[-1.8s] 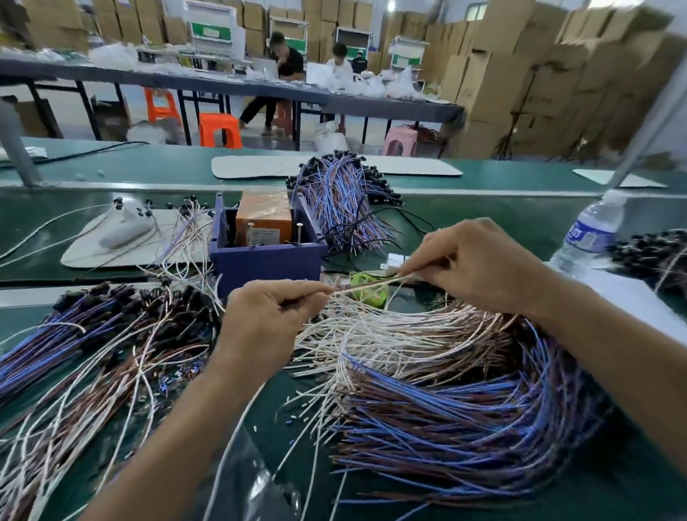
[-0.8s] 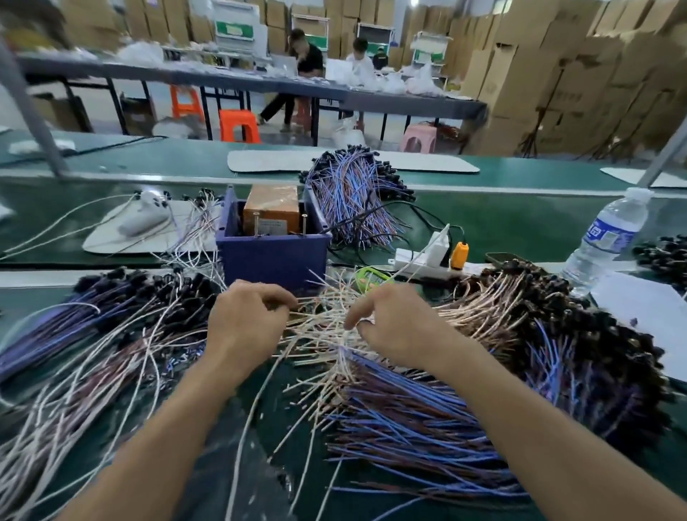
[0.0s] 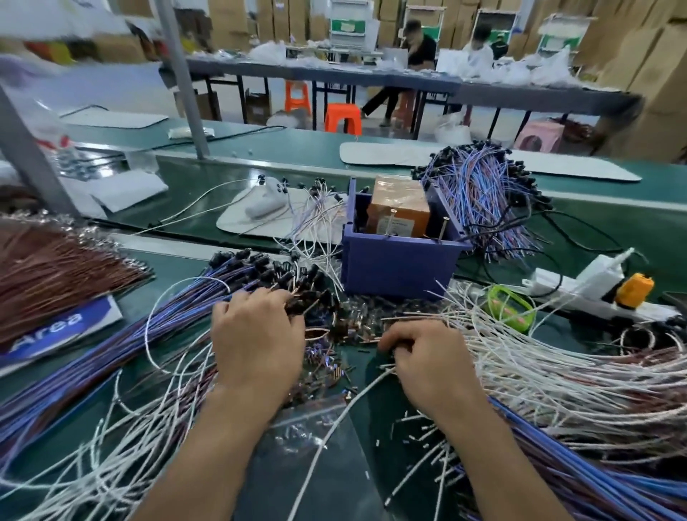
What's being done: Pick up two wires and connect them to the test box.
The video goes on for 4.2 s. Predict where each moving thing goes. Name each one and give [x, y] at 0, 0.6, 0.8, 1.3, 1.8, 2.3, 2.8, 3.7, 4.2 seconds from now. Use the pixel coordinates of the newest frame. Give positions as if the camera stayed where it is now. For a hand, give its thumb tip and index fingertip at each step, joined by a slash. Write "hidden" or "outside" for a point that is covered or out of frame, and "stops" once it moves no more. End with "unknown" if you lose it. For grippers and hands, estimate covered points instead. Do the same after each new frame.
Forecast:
blue and brown wire pair with black lamp socket: hidden hidden hidden [227, 296] [256, 236] [445, 324] [426, 354] [449, 379] [434, 368]
left hand: [302, 309]/[290, 288] [309, 310]/[309, 281] [263, 288]/[284, 280] [223, 297]/[226, 280] [252, 242]/[250, 233] [381, 323]/[388, 318] [400, 332]/[397, 315] [294, 283]/[305, 273] [391, 309]/[394, 301]
right hand: [406, 347]/[378, 349] [399, 345]/[374, 348] [353, 342]/[328, 351] [315, 337]/[291, 329] [307, 296]/[296, 305] [563, 267]/[541, 280] [410, 340]/[406, 358] [439, 329]/[433, 350] [411, 335]/[403, 355]

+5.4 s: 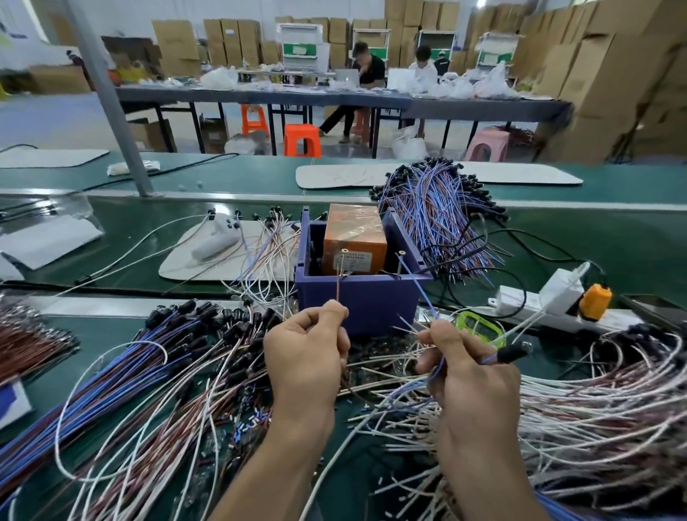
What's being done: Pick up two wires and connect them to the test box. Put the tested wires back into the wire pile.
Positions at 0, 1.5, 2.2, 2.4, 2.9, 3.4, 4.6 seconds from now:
blue and brown wire pair with black lamp socket: [411, 387] [412, 391] [469, 436] outside outside hidden hidden
left hand: [338, 304]/[352, 321] [345, 305]/[359, 321] [424, 335]/[424, 356] [477, 406]/[461, 428] [611, 519]/outside outside [139, 359]/[148, 344]
right hand: [435, 323]/[416, 339] [439, 326]/[423, 345] [560, 358]/[517, 395] outside outside outside [233, 352]/[203, 339]

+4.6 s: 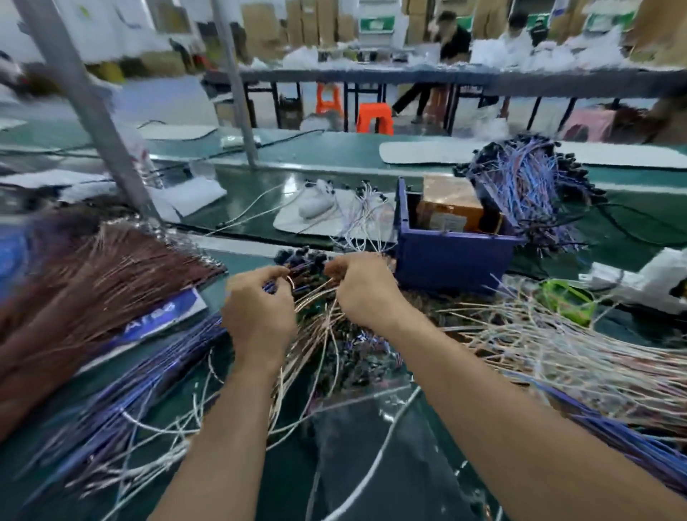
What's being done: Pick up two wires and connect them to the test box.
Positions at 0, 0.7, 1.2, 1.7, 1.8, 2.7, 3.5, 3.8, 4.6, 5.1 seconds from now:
blue and brown wire pair with black lamp socket: hidden hidden hidden [307, 267] [327, 271] [438, 344] [460, 363] [474, 344] [475, 330] [466, 339]
left hand: [281, 280]/[286, 271] [282, 305]/[278, 269] [285, 293]/[289, 277] [306, 274]/[307, 255] [323, 274]/[324, 257] [394, 323]/[397, 314] [442, 314]/[455, 306] [483, 286]/[485, 292] [435, 237]/[442, 245] [429, 246]/[436, 256]
right hand: [349, 284]/[324, 273] [314, 277]/[300, 276] [321, 281]/[300, 279] [316, 281]/[307, 278] [337, 271]/[330, 266] [477, 321]/[460, 325] [453, 307]/[445, 317] [469, 299]/[461, 308] [521, 263]/[507, 273] [511, 267]/[497, 281]

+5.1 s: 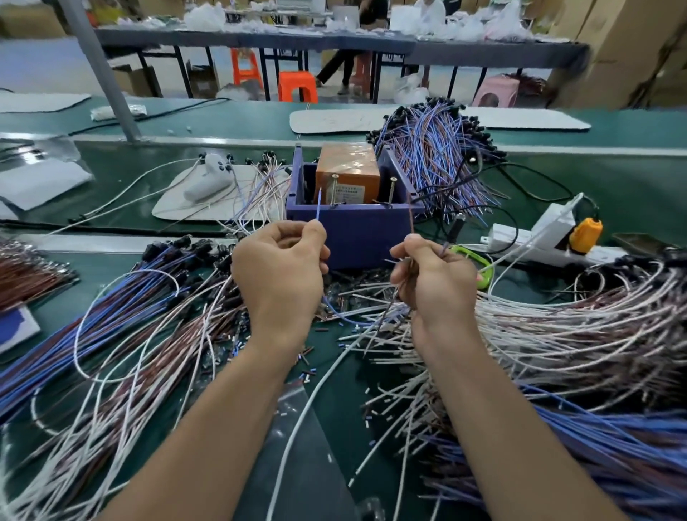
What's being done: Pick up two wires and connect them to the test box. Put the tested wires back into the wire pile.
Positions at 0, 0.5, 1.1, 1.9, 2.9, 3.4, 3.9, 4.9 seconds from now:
blue and brown wire pair with black lamp socket: [363, 324] [365, 325] [367, 328] [402, 379] hidden hidden hidden hidden
left hand: [314, 222]/[321, 234] [319, 227]/[324, 239] [326, 231]/[332, 241] [412, 231]/[426, 276] [504, 314]/[430, 337] [330, 303]/[332, 238] [143, 295]/[131, 259] [213, 285]/[203, 252]
right hand: [407, 237]/[389, 255] [407, 235]/[387, 254] [394, 240]/[378, 259] [425, 269]/[407, 304] outside [347, 306]/[366, 329] [215, 269]/[183, 267] [314, 229]/[298, 233]

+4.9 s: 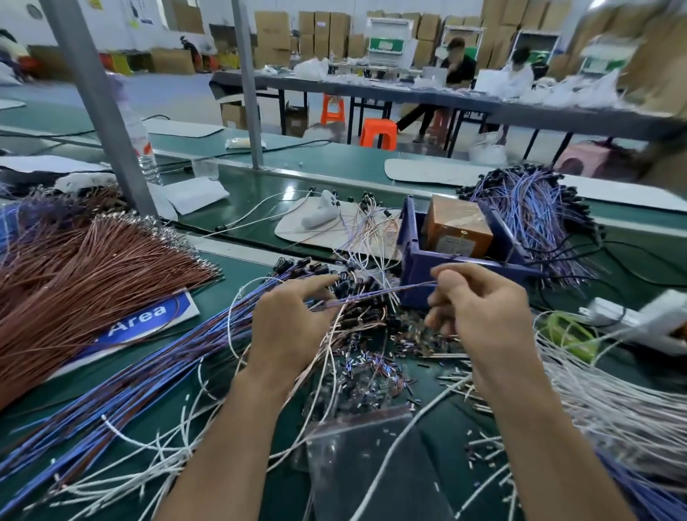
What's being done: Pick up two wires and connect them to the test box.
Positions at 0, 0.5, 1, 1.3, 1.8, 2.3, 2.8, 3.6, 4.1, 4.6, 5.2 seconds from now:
blue and brown wire pair with black lamp socket: [370, 294] [517, 361] [479, 374] [479, 394] [507, 391] [500, 383] [495, 383] [471, 377] [464, 380] stops
left hand: [340, 305]/[337, 276] [424, 349]/[434, 340] [457, 385]/[457, 375] [425, 348]/[424, 337] [433, 336]/[438, 318] [418, 276]/[430, 282] [484, 337]/[493, 332] [447, 280]/[457, 296] [430, 278]/[439, 291] stops
right hand: [446, 275]/[435, 277] [618, 330]/[614, 332] [457, 365]/[437, 362] [458, 357]/[454, 370] [495, 334]/[480, 346] [479, 341]/[472, 356] [492, 328]/[482, 331] [532, 313]/[508, 323] [526, 314]/[505, 324] [517, 313]/[500, 324] [510, 307]/[495, 315]

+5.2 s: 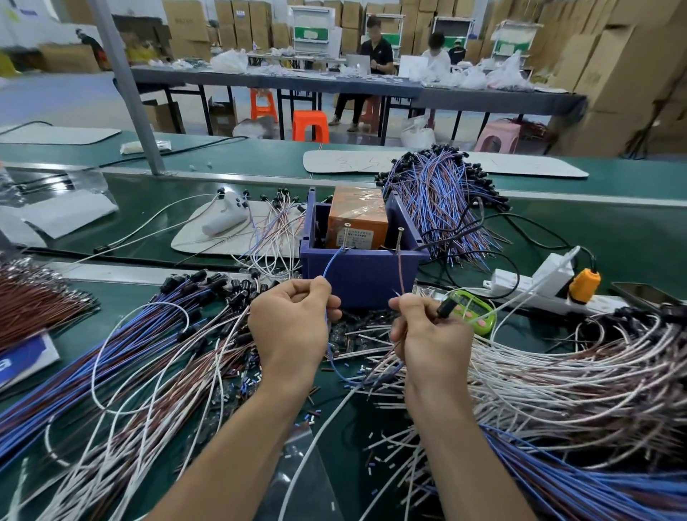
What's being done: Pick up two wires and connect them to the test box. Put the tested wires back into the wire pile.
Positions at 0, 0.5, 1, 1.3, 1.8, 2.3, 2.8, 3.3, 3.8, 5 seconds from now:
blue and brown wire pair with black lamp socket: [365, 382] [366, 378] [365, 379] [366, 381] [364, 384] [365, 384] [365, 385] [376, 346] [349, 410] [336, 408]
left hand: [319, 278]/[329, 291] [318, 278]/[327, 290] [331, 279]/[341, 283] [333, 281]/[342, 286] [334, 281]/[343, 285] [334, 283]/[343, 297] [333, 285]/[341, 297] [362, 289]/[341, 277] [393, 322]/[347, 379] [371, 324]/[334, 362]
right hand: [405, 296]/[388, 308] [416, 300]/[400, 306] [416, 301]/[399, 310] [417, 303]/[402, 313] [405, 298]/[388, 307] [405, 299]/[390, 308] [408, 302]/[395, 310] [371, 327]/[380, 356] [350, 379]/[359, 387] [344, 371]/[364, 394]

